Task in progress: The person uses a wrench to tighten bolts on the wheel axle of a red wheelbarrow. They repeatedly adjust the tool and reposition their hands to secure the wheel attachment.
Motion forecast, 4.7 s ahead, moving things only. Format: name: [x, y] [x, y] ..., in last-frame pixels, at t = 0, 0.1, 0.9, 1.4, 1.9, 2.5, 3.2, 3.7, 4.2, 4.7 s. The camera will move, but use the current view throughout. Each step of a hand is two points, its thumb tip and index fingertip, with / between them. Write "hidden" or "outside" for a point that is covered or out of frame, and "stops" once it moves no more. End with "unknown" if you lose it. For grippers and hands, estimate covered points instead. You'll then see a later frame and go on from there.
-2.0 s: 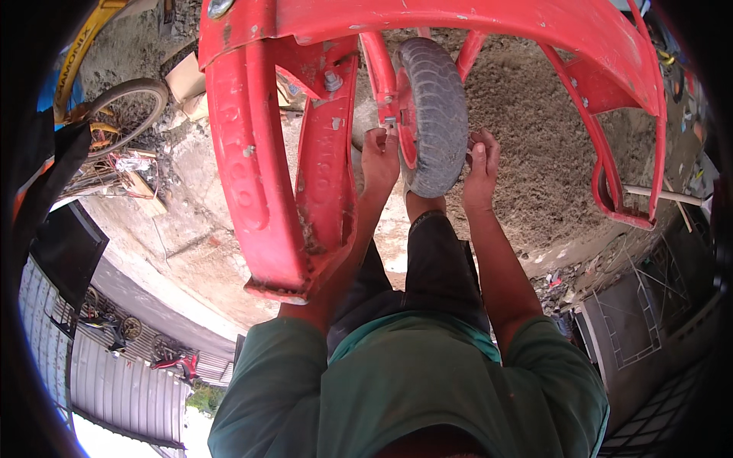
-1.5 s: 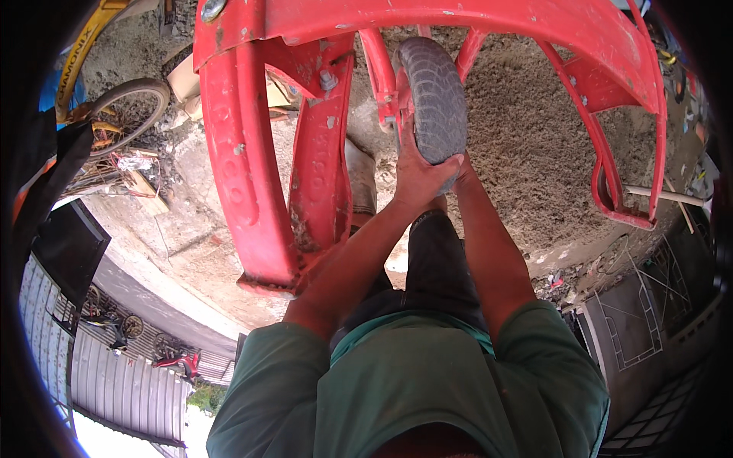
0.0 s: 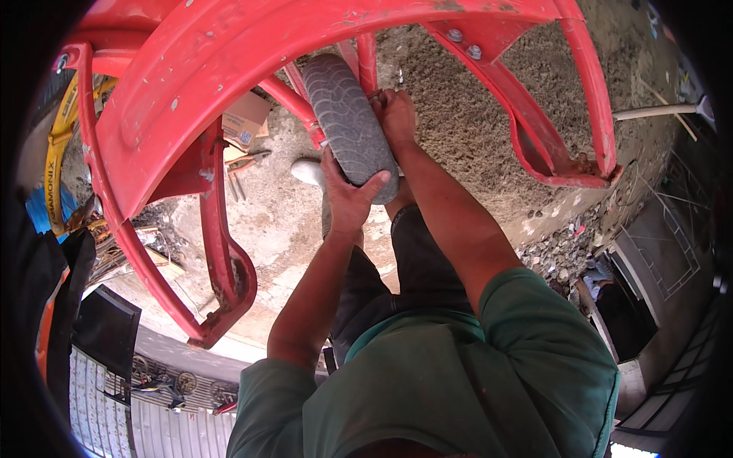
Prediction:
left hand: [388, 174]/[336, 142] [388, 174]/[336, 141] [327, 153]/[333, 150] [337, 167]/[339, 168] [336, 191]/[334, 188] [337, 194]/[335, 190] [339, 194]/[338, 191] [334, 191]/[333, 189] stops

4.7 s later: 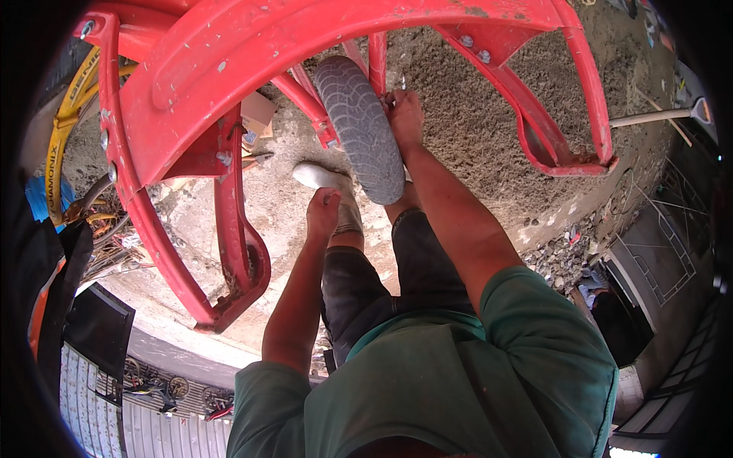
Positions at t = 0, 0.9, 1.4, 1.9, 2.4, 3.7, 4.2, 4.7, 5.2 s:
orange-handled pliers: [254, 159] [254, 159] [254, 159] [254, 159] [254, 159] [263, 148] [308, 147] [324, 147] [334, 136]
left hand: [337, 194]/[335, 192] [335, 203]/[333, 201] [317, 314]/[306, 310] [332, 349]/[324, 348] [281, 188]/[274, 177] [267, 151]/[263, 143] [314, 143]/[306, 134] [322, 158]/[320, 144] [327, 148]/[323, 134]
right hand: [379, 102]/[386, 100] [391, 105]/[399, 101] [422, 289]/[436, 290] [400, 343]/[407, 342] [350, 288]/[353, 284] [329, 185]/[334, 179] [315, 164]/[315, 158] [327, 158]/[326, 155] [335, 149]/[332, 142]

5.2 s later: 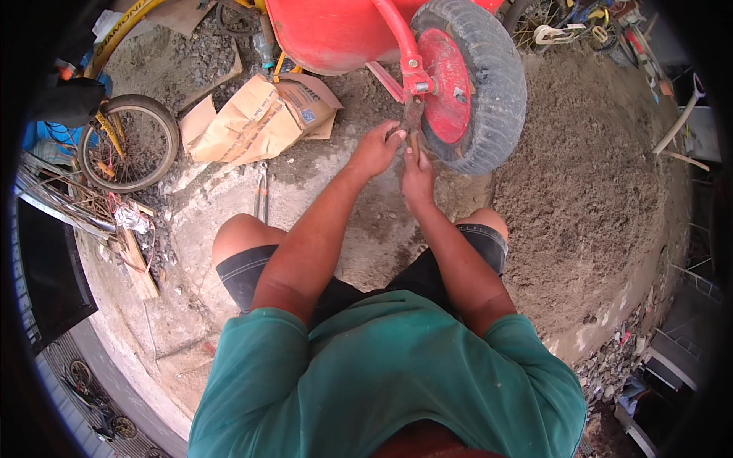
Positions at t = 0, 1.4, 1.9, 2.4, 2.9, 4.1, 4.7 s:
orange-handled pliers: [409, 133] [421, 138] [429, 132] [433, 126] [443, 126] [442, 125] [435, 117]
left hand: [402, 133]/[397, 123] [417, 125]/[425, 140] [424, 119]/[435, 132] [425, 115]/[439, 125] [456, 112]/[465, 133] [454, 105]/[457, 119] [463, 109]/[451, 133]
right hand: [407, 150]/[403, 149] [436, 161]/[445, 141] [449, 143]/[456, 127] [454, 125]/[461, 111] [451, 135]/[468, 115] [474, 120]/[460, 123] [447, 124]/[445, 128]

